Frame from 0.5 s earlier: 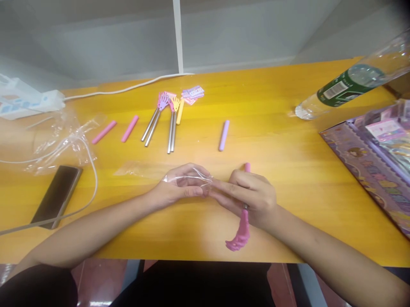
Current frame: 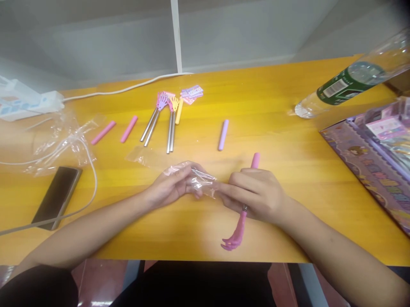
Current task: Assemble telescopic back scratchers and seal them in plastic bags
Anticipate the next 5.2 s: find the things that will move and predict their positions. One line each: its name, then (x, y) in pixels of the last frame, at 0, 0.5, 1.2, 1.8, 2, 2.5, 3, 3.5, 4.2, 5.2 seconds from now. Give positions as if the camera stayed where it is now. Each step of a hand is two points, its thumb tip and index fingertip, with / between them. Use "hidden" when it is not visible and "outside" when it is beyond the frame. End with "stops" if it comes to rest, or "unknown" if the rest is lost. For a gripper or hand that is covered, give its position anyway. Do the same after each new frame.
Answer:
pink telescopic back scratcher: (245, 205) (237, 204) (252, 172) (238, 169) (236, 170) (235, 169) (234, 173) (233, 175) (217, 183) (196, 177)
clear narrow plastic bag: (174, 171) (173, 173) (172, 166) (170, 162) (170, 162) (170, 163) (168, 164) (167, 166) (165, 170) (160, 166)
left hand: (192, 167)/(204, 174) (201, 195)/(203, 174) (193, 179)/(193, 158) (192, 171)/(189, 153) (192, 172)/(189, 154) (192, 173)/(188, 154) (193, 173)/(186, 154) (196, 176)/(188, 160) (206, 187)/(201, 170) (202, 182)/(196, 169)
right hand: (222, 191)/(215, 189) (221, 189)/(201, 185) (239, 173)/(243, 172) (229, 171)/(229, 169) (228, 173)/(227, 170) (227, 171)/(225, 170) (226, 175)/(224, 173) (225, 177)/(224, 175) (210, 185)/(215, 186) (218, 187)/(210, 183)

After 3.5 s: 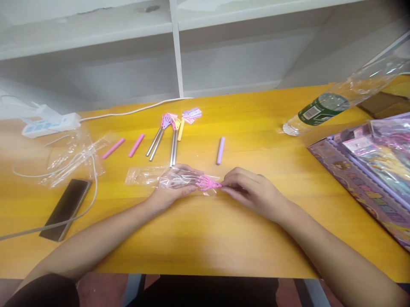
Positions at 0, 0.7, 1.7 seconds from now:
pink telescopic back scratcher: (231, 188) (216, 195) (197, 189)
left hand: (197, 188)/(190, 173) (207, 199)/(202, 183) (203, 194)/(198, 181)
right hand: (224, 189)/(223, 187) (210, 197)/(215, 198) (218, 199)/(210, 195)

